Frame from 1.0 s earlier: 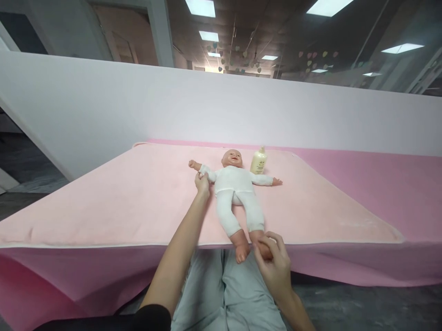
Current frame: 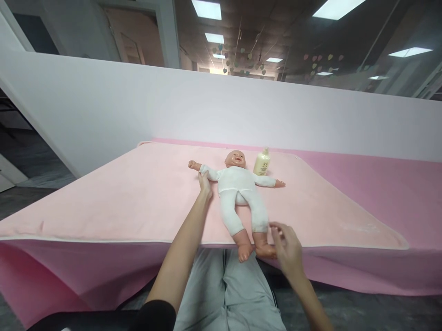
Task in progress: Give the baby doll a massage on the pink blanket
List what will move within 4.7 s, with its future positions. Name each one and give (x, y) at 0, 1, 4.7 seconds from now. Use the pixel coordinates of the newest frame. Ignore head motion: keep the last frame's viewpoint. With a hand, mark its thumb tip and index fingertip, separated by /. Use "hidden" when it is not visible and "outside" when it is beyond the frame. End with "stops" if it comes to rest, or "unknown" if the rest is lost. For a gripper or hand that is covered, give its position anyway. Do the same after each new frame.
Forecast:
right hand: (271, 227)/(268, 224) (269, 175)/(265, 175) (268, 176)/(279, 172)

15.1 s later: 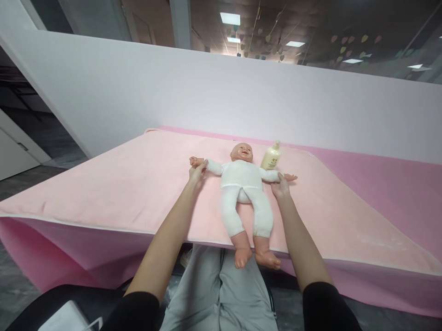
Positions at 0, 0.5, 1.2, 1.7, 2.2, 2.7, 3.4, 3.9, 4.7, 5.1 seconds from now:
left hand: (208, 161)/(204, 160) (210, 163)/(204, 162) (209, 163)/(203, 160) (199, 157)/(203, 160) (200, 158)/(203, 159) (202, 160)/(202, 161) (204, 160)/(206, 161) (207, 158)/(206, 159) (203, 159)/(204, 158) (205, 161)/(205, 159)

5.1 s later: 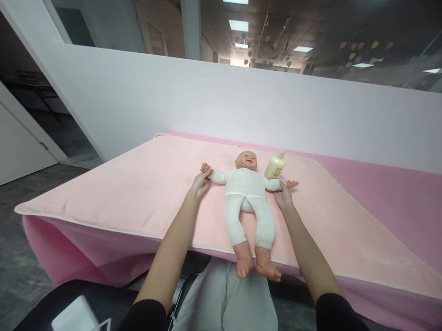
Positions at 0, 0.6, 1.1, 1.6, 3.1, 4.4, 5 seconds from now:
left hand: (211, 169)/(210, 167) (212, 167)/(214, 169) (212, 169)/(214, 171) (212, 169)/(214, 169) (213, 164)/(217, 171) (211, 169)/(209, 170) (202, 171)/(196, 173)
right hand: (280, 181)/(285, 176) (279, 181)/(279, 177) (279, 180)/(278, 178) (279, 181)/(279, 178) (279, 181)/(279, 178) (280, 181)/(279, 178) (292, 188)/(296, 188)

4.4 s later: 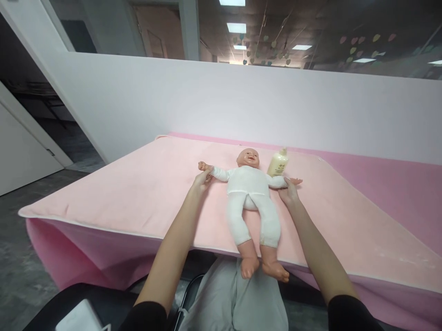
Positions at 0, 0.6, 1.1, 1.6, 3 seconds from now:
left hand: (213, 168)/(211, 168) (203, 170)/(197, 172) (199, 168)/(199, 170) (202, 167)/(201, 168) (198, 172)/(192, 166)
right hand: (284, 178)/(283, 175) (297, 185)/(300, 184) (309, 181)/(298, 181) (298, 178)/(296, 181) (309, 183)/(308, 183)

